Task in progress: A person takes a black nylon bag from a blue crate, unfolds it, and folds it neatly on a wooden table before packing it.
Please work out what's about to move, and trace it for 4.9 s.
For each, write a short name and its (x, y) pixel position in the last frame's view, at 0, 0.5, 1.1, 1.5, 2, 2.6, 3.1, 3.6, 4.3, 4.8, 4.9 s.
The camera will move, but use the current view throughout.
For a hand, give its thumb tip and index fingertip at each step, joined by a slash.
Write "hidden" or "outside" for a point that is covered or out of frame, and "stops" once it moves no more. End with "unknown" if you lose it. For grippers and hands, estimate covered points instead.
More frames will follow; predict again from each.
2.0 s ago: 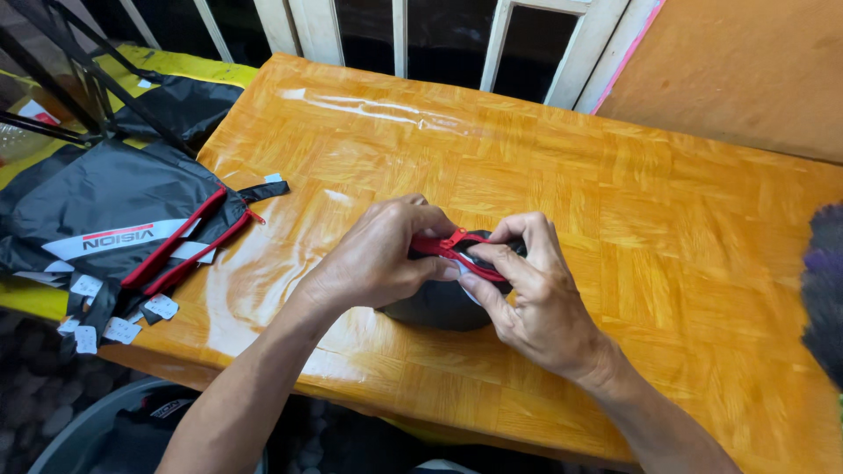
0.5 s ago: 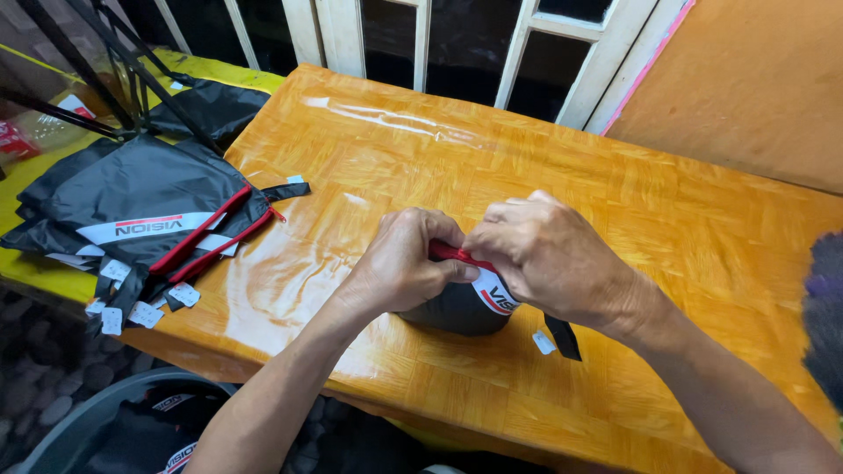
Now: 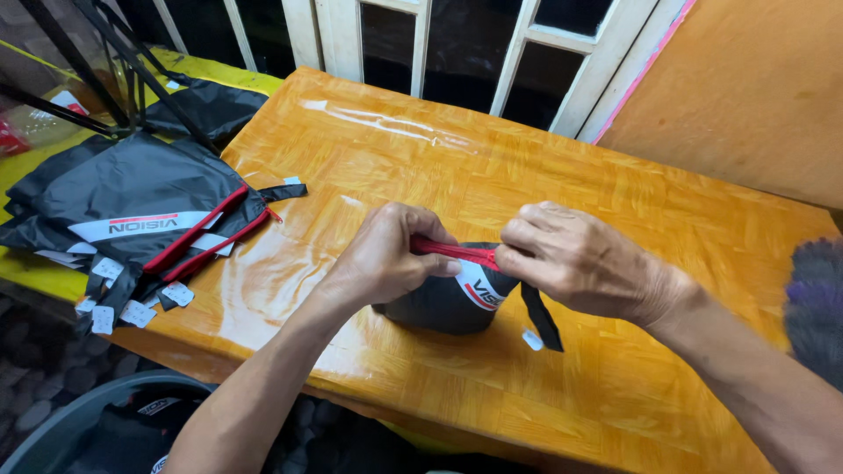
left hand: (455, 280)/(456, 258) (484, 289)/(490, 260) (488, 289)/(490, 273) (486, 286)/(488, 272) (484, 294)/(484, 279) (480, 293)/(480, 276) (482, 296)/(484, 274) (484, 304)/(484, 283) (477, 290)/(479, 279) (464, 280)/(464, 266) (465, 282)/(467, 268)
right hand: (505, 265)/(512, 267) (506, 299)/(511, 271) (507, 297)/(509, 275) (507, 286)/(502, 275) (499, 274)/(510, 295) (499, 274)/(500, 293) (513, 312)/(494, 284) (514, 289)/(503, 280) (508, 266)/(510, 285) (521, 275)/(535, 283) (532, 279)/(534, 280)

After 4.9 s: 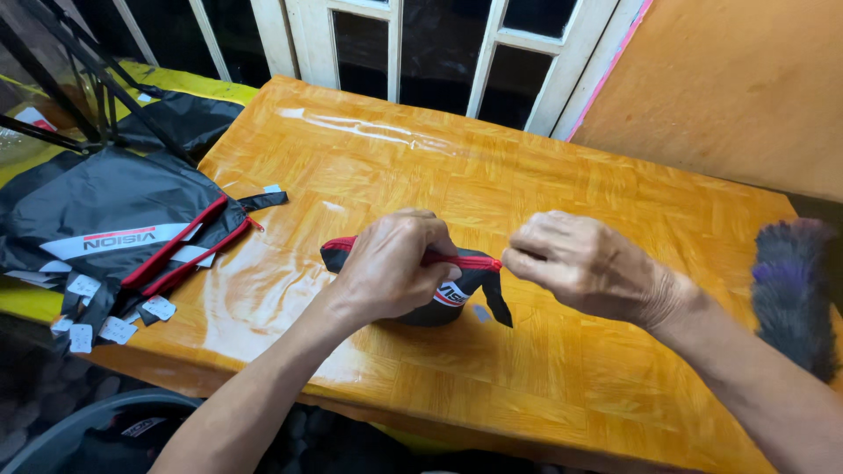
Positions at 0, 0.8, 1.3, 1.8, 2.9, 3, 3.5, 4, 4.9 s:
stuffed black pouch with red zipper: (415, 279) (423, 350) (423, 336) (497, 224) (481, 226) (479, 225) (464, 212) (487, 229) (490, 242)
left hand: (450, 278)/(451, 265) (409, 306)/(385, 267) (422, 287)/(383, 256) (517, 230)/(486, 220) (487, 221)/(467, 231) (484, 215)/(465, 223) (479, 219)/(469, 214) (476, 207)/(467, 219) (484, 204)/(468, 225)
right hand: (513, 271)/(516, 272) (479, 316)/(473, 294) (418, 318)/(469, 251) (515, 190)/(529, 195) (487, 236)/(496, 222) (482, 235)/(493, 223) (490, 228)/(495, 211) (488, 223)/(496, 217) (509, 205)/(506, 228)

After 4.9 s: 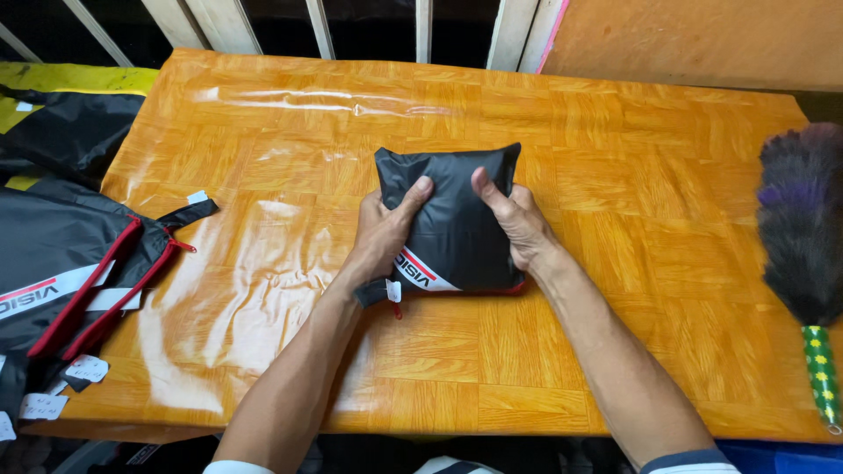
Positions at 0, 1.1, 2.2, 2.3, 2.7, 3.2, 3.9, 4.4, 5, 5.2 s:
stuffed black pouch with red zipper: (452, 221) (442, 197) (444, 185) (459, 197) (401, 202) outside outside outside outside hidden
left hand: (436, 178)/(424, 204) (449, 220)/(425, 205) (432, 204)/(411, 176) (440, 211)/(421, 176) (419, 200)/(400, 201) outside outside outside outside outside/(126, 465)
right hand: (466, 175)/(469, 200) (445, 246)/(447, 208) (517, 162)/(500, 151) (486, 172)/(507, 156) (457, 177)/(456, 168) (313, 352)/(303, 323) outside outside outside outside

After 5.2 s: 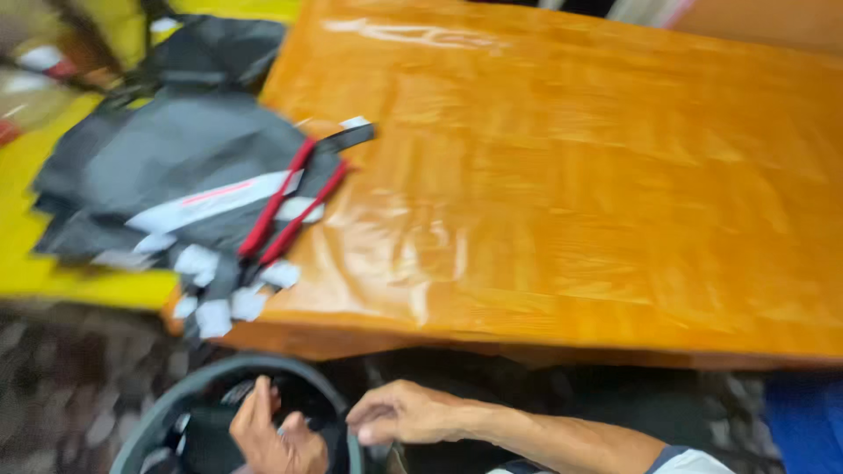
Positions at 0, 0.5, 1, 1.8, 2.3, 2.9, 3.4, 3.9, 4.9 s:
left hand: (283, 402)/(269, 385) (582, 303)/(576, 257) outside outside outside outside outside outside outside
right hand: (361, 440)/(350, 431) (788, 369)/(754, 333) outside outside outside outside outside outside unknown

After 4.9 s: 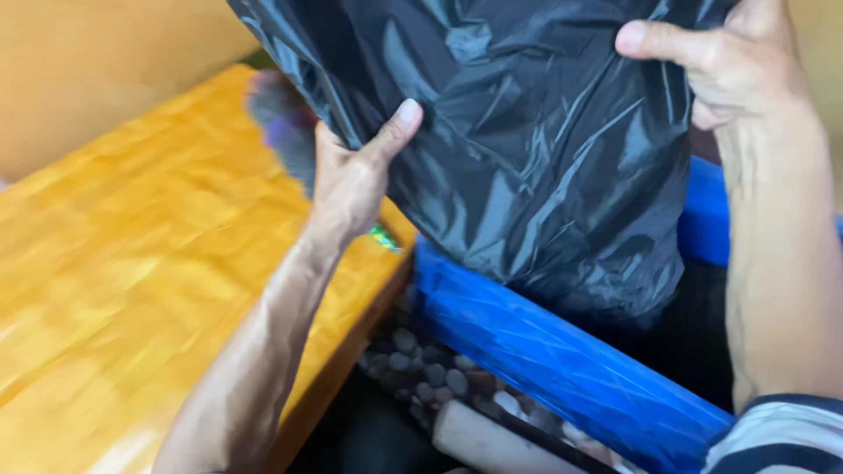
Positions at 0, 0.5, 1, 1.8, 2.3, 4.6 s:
long black nylon bag with silver trim: (527, 138) (35, 193) outside (42, 391) (44, 404) (100, 402)
left hand: (415, 118)/(399, 86) outside outside outside outside (132, 348)/(35, 324)
right hand: (622, 48)/outside outside outside (42, 457)/(7, 464) outside unknown

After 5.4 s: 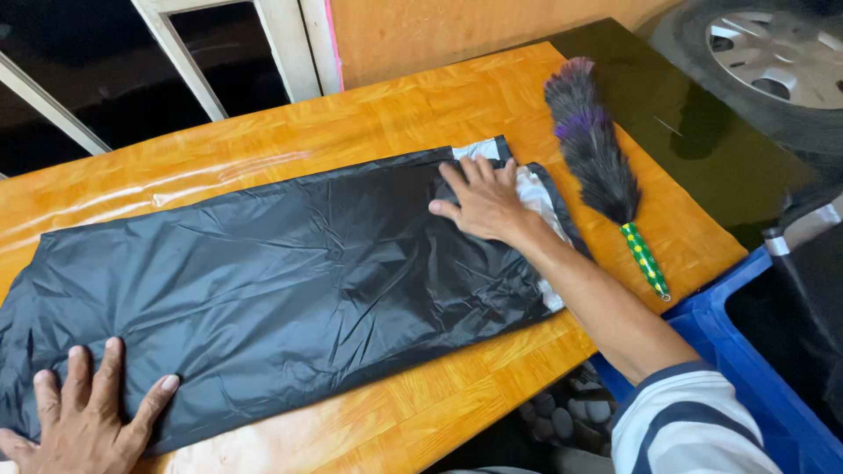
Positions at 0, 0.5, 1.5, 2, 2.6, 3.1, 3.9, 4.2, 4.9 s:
long black nylon bag with silver trim: (296, 290) (330, 286) (281, 312) (274, 287) (317, 311) (303, 295) (345, 278) (322, 274) (341, 280)
left hand: (170, 406)/(150, 355) (339, 377)/(286, 317) (362, 354)/(303, 302) (355, 363)/(302, 307) (374, 355)/(313, 304) (365, 367)/(311, 326) (278, 326)/(218, 277) (238, 325)/(177, 290) (333, 237)/(301, 221)
right hand: (433, 207)/(446, 164) (342, 242)/(337, 187) (296, 392)/(263, 406) (193, 287)/(177, 250) (343, 382)/(307, 394) (329, 362)/(277, 364) (267, 270)/(259, 210) (384, 227)/(375, 186) (509, 230)/(539, 176)

